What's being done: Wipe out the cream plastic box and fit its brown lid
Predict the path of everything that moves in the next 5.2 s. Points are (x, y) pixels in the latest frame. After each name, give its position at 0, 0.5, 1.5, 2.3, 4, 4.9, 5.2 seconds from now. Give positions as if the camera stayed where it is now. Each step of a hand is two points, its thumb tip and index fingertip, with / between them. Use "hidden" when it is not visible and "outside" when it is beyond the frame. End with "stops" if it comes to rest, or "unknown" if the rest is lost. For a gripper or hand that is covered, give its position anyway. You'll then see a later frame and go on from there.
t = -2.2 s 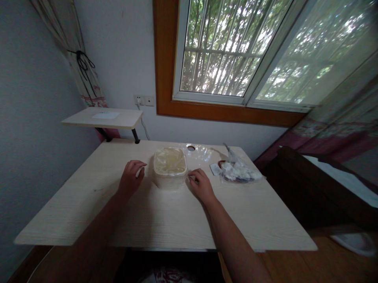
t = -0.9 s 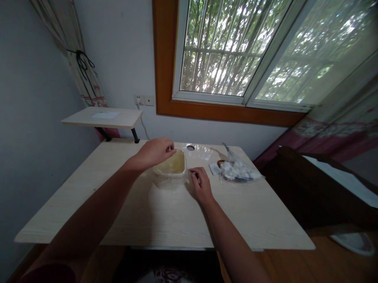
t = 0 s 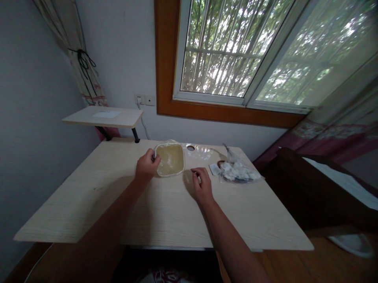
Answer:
cream plastic box with clear liner: (169, 160) (174, 163) (171, 164) (172, 166) (174, 171) (169, 168) (168, 168)
left hand: (158, 156)/(155, 160) (164, 161)/(160, 165) (159, 161)/(155, 165) (160, 163)/(160, 162) (162, 166)/(161, 165) (155, 163)/(154, 162) (157, 159)/(154, 155)
right hand: (195, 175)/(191, 171) (168, 168)/(162, 161) unknown

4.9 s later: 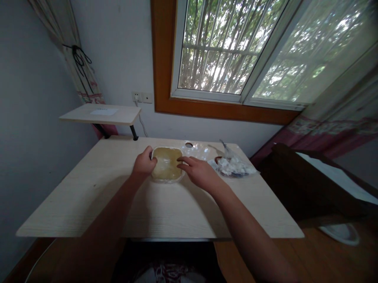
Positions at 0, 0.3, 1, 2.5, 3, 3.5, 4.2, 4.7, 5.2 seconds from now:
cream plastic box with clear liner: (167, 164) (166, 164) (164, 166) (160, 165) stops
left hand: (154, 159)/(153, 158) (156, 155)/(152, 151) (168, 175)/(167, 172) (170, 170)/(171, 167) (170, 173)/(168, 169) (171, 160)/(171, 161) (170, 174)/(169, 174) (171, 177)/(167, 181) (171, 176)/(169, 176)
right hand: (186, 169)/(177, 167) (180, 171)/(177, 170) (180, 170)/(174, 170) (176, 171)/(168, 174) stops

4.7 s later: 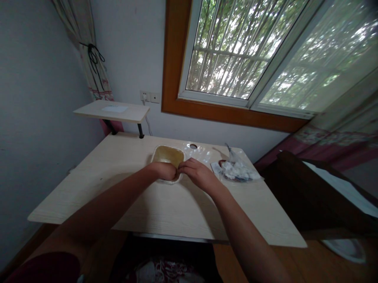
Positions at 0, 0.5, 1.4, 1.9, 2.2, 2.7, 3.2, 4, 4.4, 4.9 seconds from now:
cream plastic box with clear liner: (168, 164) (169, 162) (171, 163) (170, 163) (171, 163) (169, 164) (171, 164) (172, 163) (179, 161) (182, 166)
left hand: (176, 176)/(172, 179) (176, 175)/(174, 175) (179, 164)/(178, 166) (176, 176)/(176, 177) (178, 161)/(178, 164) (176, 167)/(176, 165) (179, 175)/(175, 179) (161, 158)/(156, 161) (169, 159)/(164, 163) (171, 167)/(168, 169)
right hand: (183, 173)/(176, 173) (183, 172)/(177, 173) (187, 172)/(178, 172) (186, 174)/(178, 173) (186, 173)/(179, 172) (185, 173)/(177, 173) (187, 172)/(180, 172) (190, 169)/(182, 170) (195, 167)/(184, 163) unknown

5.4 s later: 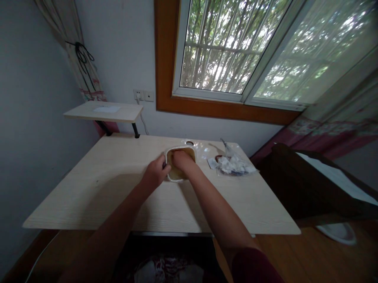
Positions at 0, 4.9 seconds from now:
right hand: (173, 158)/(171, 156) (178, 169)/(174, 168)

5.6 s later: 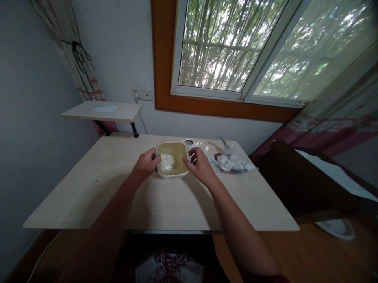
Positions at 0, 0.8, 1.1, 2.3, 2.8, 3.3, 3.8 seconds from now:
left hand: (159, 156)/(155, 160) (160, 147)/(156, 153) (158, 146)/(155, 147) (141, 155)/(147, 141) (163, 170)/(152, 143) (167, 177)/(165, 158) (152, 176)/(155, 157)
right hand: (185, 159)/(189, 154) (184, 154)/(181, 146) (186, 153)/(185, 144) (187, 167)/(189, 151) (173, 173)/(183, 143) unknown

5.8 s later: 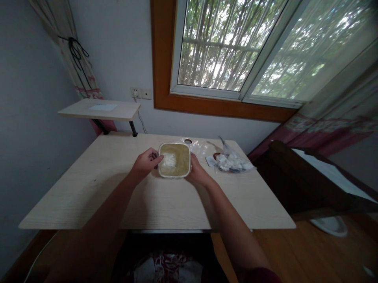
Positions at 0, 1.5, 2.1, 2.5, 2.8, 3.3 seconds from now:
left hand: (164, 157)/(157, 158) (169, 164)/(162, 163) (170, 164)/(163, 163) (168, 159)/(162, 161) (167, 157)/(162, 162) (169, 159)/(165, 163)

